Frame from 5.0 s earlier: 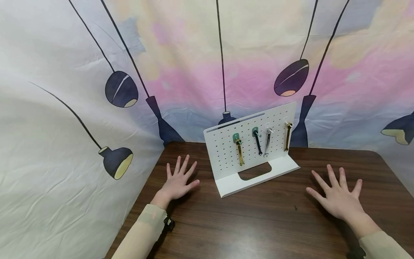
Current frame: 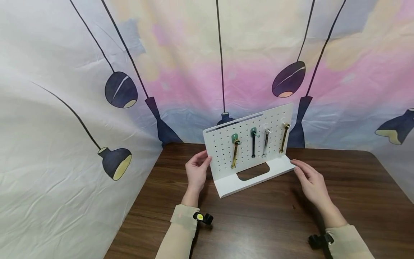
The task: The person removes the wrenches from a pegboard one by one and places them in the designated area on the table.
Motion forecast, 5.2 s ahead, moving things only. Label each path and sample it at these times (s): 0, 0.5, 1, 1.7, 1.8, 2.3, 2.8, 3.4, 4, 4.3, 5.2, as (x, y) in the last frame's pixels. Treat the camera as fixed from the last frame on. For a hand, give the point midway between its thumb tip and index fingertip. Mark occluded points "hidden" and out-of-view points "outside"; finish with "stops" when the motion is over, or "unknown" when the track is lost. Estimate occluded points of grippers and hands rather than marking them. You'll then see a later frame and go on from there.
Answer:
gold combination wrench: (284, 138) (284, 138) (284, 138) (284, 138) (284, 138) (284, 138) (284, 138) (285, 139) (287, 144) (289, 145) (290, 146)
right hand: (289, 164) (287, 161) (289, 149) (282, 138) (282, 138) (280, 138) (279, 139) (278, 141) (281, 145) (283, 146) (284, 148)

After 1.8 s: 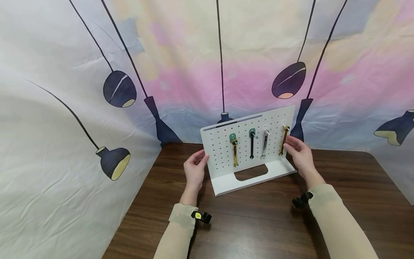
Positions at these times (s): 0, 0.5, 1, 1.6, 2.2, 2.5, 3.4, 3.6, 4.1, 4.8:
gold combination wrench: (283, 140) (284, 141) (284, 141) (284, 142) (286, 146) (288, 147) stops
right hand: (282, 140) (280, 140) (279, 141) (278, 143) (281, 147) (282, 148) stops

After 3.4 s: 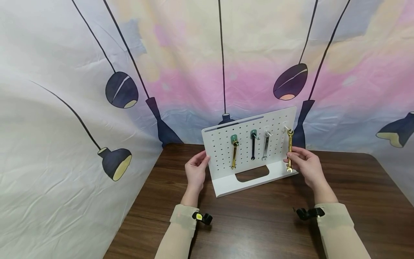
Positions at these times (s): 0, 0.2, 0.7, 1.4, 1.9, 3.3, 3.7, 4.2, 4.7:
gold combination wrench: (290, 150) (290, 151) (291, 151) (292, 151) (293, 150) (299, 177) (301, 187) (300, 193) (299, 195)
right hand: (284, 152) (284, 152) (283, 153) (285, 151) (285, 150) (292, 176) (295, 187) (294, 193) (293, 196)

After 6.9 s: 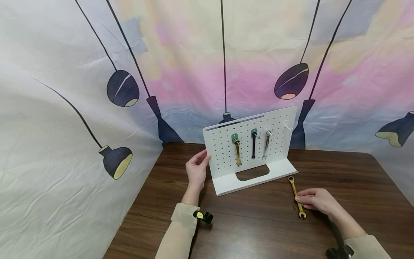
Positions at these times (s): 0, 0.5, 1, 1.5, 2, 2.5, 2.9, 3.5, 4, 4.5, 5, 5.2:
right hand: (292, 198) (292, 200) (292, 200) (292, 199) (293, 199) (296, 196) (297, 190) (284, 170) (273, 161) (272, 157) (268, 153) (266, 152)

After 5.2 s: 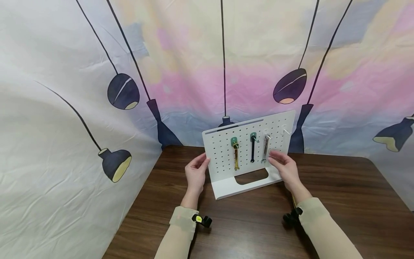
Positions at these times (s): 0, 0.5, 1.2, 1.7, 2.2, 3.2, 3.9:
silver combination wrench: (265, 149) (265, 149) (265, 149) (264, 149) (266, 151) (271, 159) (272, 159)
right hand: (265, 155) (264, 153) (262, 150) (261, 151) (260, 155) (267, 164) (269, 163)

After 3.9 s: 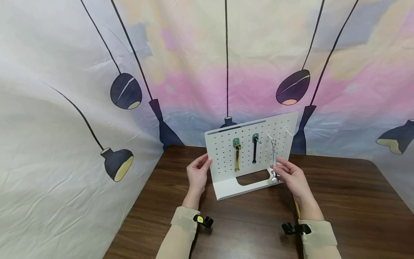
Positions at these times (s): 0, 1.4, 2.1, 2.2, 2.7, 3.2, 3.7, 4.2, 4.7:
silver combination wrench: (274, 160) (275, 160) (276, 160) (276, 160) (277, 159) (277, 158) (281, 163) (288, 176) (296, 185)
right hand: (271, 164) (270, 163) (270, 162) (270, 162) (271, 162) (271, 162) (274, 166) (283, 180) (291, 189)

